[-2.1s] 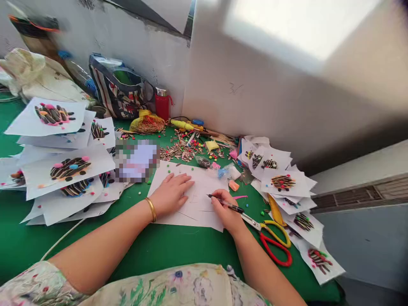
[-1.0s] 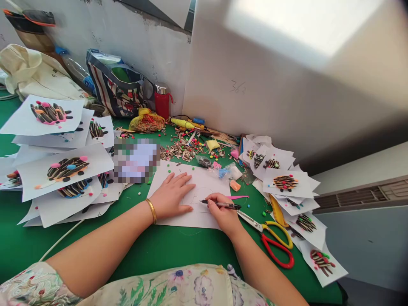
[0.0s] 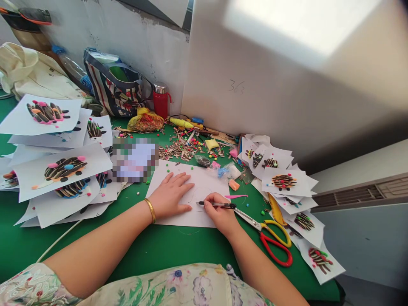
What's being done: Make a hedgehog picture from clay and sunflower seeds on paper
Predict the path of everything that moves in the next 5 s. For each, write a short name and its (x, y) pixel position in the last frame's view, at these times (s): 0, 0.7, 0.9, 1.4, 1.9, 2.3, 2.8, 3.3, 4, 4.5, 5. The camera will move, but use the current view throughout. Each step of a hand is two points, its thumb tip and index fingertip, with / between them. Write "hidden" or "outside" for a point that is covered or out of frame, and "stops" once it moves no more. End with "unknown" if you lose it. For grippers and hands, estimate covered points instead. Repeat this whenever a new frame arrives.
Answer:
black pen: (217, 205) (229, 199) (231, 198) (227, 200) (231, 198) (228, 196) (218, 202) (214, 202) stops
right hand: (206, 201)/(205, 205) (220, 197)/(219, 201) (221, 196)/(220, 200) (216, 195)/(214, 190) (220, 192)/(218, 186) (218, 189)/(214, 188) (207, 198)/(206, 199) (204, 199)/(203, 199) (205, 200)/(203, 202) (205, 200)/(204, 204) (203, 200)/(200, 200)

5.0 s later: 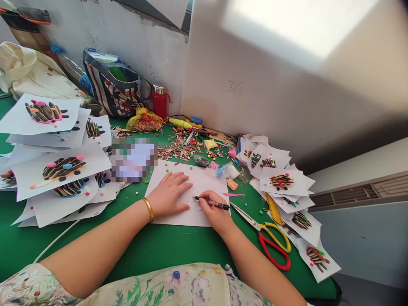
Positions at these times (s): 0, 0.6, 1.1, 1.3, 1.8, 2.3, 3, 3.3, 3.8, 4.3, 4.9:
black pen: (212, 202) (212, 202) (220, 198) (220, 199) (219, 200) (219, 200) (224, 197) (224, 199) (214, 199) (216, 198) (218, 203)
right hand: (201, 200)/(199, 200) (202, 199)/(199, 200) (209, 194)/(208, 194) (209, 195)/(207, 195) (208, 195)/(205, 193) (208, 195)/(206, 194) (213, 192)/(212, 188) (212, 196)/(211, 199) (203, 196)/(200, 196) (206, 195)/(203, 195) (206, 200)/(204, 202)

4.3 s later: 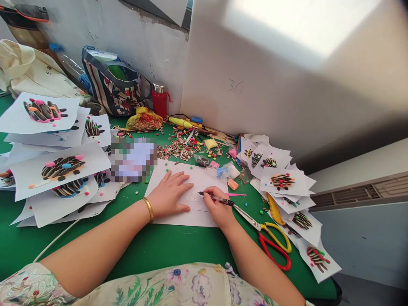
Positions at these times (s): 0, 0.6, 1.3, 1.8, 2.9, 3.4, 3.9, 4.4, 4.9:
black pen: (216, 198) (218, 203) (209, 204) (218, 201) (218, 205) (218, 205) (219, 204) (219, 203) (224, 201)
right hand: (206, 194)/(203, 194) (207, 200)/(204, 202) (198, 203)/(196, 204) (206, 197)/(204, 198) (207, 201)/(204, 204) (207, 201)/(205, 205) (207, 201)/(206, 205) (208, 200)/(206, 204) (214, 198)/(212, 201)

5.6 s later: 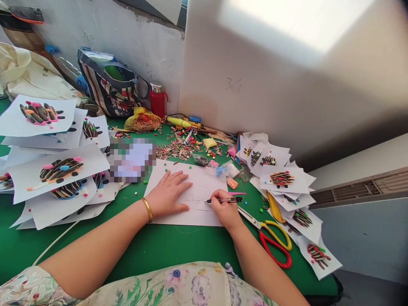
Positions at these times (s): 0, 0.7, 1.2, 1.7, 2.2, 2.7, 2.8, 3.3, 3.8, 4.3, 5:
black pen: (224, 200) (225, 199) (229, 197) (228, 197) (228, 196) (231, 196) (230, 196) (210, 201) stops
right hand: (213, 198)/(211, 201) (214, 197)/(213, 200) (219, 194)/(217, 197) (218, 194)/(216, 197) (218, 193)/(217, 196) (220, 191)/(218, 193) (218, 190)/(216, 190) (201, 198)/(197, 195) stops

